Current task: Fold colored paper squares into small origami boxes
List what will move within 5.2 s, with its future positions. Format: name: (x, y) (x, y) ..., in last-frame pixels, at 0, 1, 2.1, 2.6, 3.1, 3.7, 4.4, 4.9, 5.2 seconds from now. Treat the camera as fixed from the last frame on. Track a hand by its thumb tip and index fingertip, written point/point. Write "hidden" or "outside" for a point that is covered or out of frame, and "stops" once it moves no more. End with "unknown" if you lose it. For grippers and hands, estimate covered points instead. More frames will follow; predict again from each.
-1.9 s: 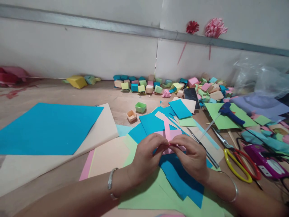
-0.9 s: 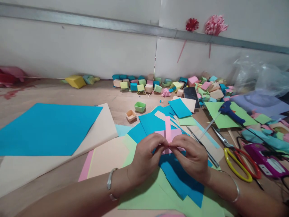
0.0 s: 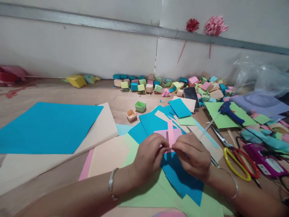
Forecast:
narrow pink paper strip: (171, 134) (171, 133) (170, 164) (171, 162) (171, 163) (173, 166) (173, 144) (172, 135) (171, 136)
right hand: (179, 148)/(171, 149) (169, 145)/(170, 145) (172, 146)/(169, 147) (169, 148)/(170, 152) (168, 149)/(168, 151) (171, 149)/(175, 157) (173, 147)/(169, 148) (170, 143)/(171, 144) (170, 144)/(172, 143)

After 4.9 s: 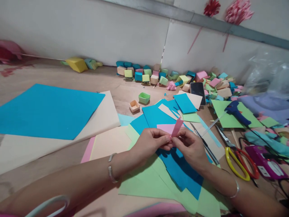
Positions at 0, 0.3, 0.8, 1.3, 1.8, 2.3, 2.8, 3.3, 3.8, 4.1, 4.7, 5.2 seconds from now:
narrow pink paper strip: (176, 130) (175, 131) (174, 131) (176, 131) (175, 140) (177, 152) (170, 154) (171, 138) (175, 133) stops
left hand: (175, 138)/(173, 141) (175, 143)/(173, 143) (176, 143)/(170, 146) (174, 140)/(173, 142) (175, 141)/(171, 142) (173, 141)/(172, 142) (175, 142)/(170, 140) (173, 137)/(172, 137) (174, 142)/(173, 139) (174, 141)/(173, 139) stops

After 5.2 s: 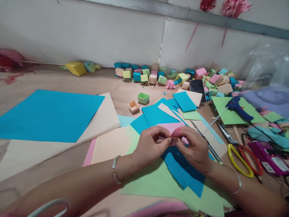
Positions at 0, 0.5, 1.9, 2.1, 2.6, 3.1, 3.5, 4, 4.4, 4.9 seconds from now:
narrow pink paper strip: (175, 134) (175, 133) (173, 147) (170, 146) (169, 145) (171, 136) (171, 136) (170, 139) (171, 141) (171, 139)
right hand: (176, 137)/(173, 138) (176, 138)/(173, 139) (179, 139)/(174, 143) (174, 141)/(174, 142) (175, 141)/(170, 142) (174, 138)/(173, 139) (173, 136)/(175, 141) (170, 139)/(172, 140) (174, 142)/(171, 143) (174, 140)/(173, 141)

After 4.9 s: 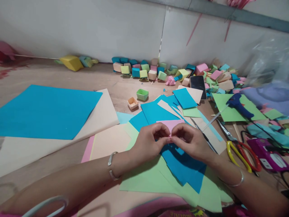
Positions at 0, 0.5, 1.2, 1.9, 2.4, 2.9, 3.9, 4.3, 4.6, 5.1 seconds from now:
narrow pink paper strip: (170, 136) (170, 152) (159, 115) (164, 112) stops
pink paper sheet: (171, 127) (171, 127) (173, 133) (172, 136) (167, 142) (166, 142) (165, 141) (166, 142) stops
left hand: (173, 140)/(169, 138) (174, 158)/(168, 158) (167, 117)/(159, 122) (164, 124)/(162, 118) (160, 135)/(153, 135) (155, 132)/(154, 134) (151, 136)/(152, 138) (154, 139)/(150, 142) (163, 145)/(159, 139) (163, 147)/(160, 137)
right hand: (173, 137)/(173, 138) (174, 153)/(179, 160) (179, 127)/(176, 134) (180, 128)/(178, 129) (176, 131)/(176, 134) (175, 132)/(175, 133) (174, 133)/(174, 136) (176, 136)/(177, 139) (173, 138)/(172, 138) (174, 140)/(170, 138)

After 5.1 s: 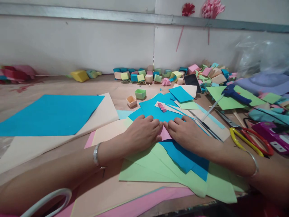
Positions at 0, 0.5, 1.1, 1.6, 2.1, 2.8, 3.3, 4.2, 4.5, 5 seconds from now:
pink paper sheet: (165, 133) (165, 132) (165, 130) (165, 134) (166, 137) (166, 138) (170, 137) (170, 140) stops
left hand: (162, 138)/(159, 130) (160, 140)/(150, 133) (156, 121)/(153, 120) (154, 125)/(155, 124) (152, 133)/(155, 134) (153, 134)/(154, 136) (163, 139)/(159, 137) (160, 139)/(157, 142) (160, 139)/(156, 144) (160, 140)/(156, 145)
right hand: (173, 130)/(170, 130) (178, 129)/(178, 132) (183, 127)/(182, 130) (174, 129)/(177, 129) (180, 129)/(179, 134) (178, 133)/(178, 136) (177, 129)/(178, 133) (179, 140)/(180, 143) (181, 141)/(181, 145) (181, 145)/(182, 150)

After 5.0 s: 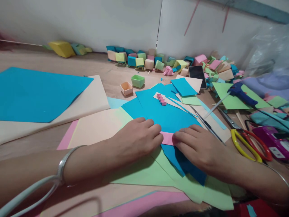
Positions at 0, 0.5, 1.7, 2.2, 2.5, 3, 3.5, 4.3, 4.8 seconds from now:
pink paper sheet: (167, 138) (166, 138) (167, 134) (166, 135) (167, 131) (167, 134) (165, 128) (164, 127) (168, 127)
left hand: (156, 137)/(151, 143) (152, 148)/(149, 149) (160, 137)/(155, 141) (167, 140)/(159, 142) (169, 137)/(157, 139) (162, 128)/(157, 133) (154, 124)/(157, 126) (155, 123)/(157, 128) (161, 132)/(170, 131)
right hand: (180, 145)/(180, 150) (180, 148)/(180, 153) (175, 138)/(173, 139) (177, 135)/(171, 124) (186, 138)/(178, 137) (180, 133)/(181, 139) (179, 126)/(178, 131) (177, 124)/(177, 128) (176, 125)/(174, 128)

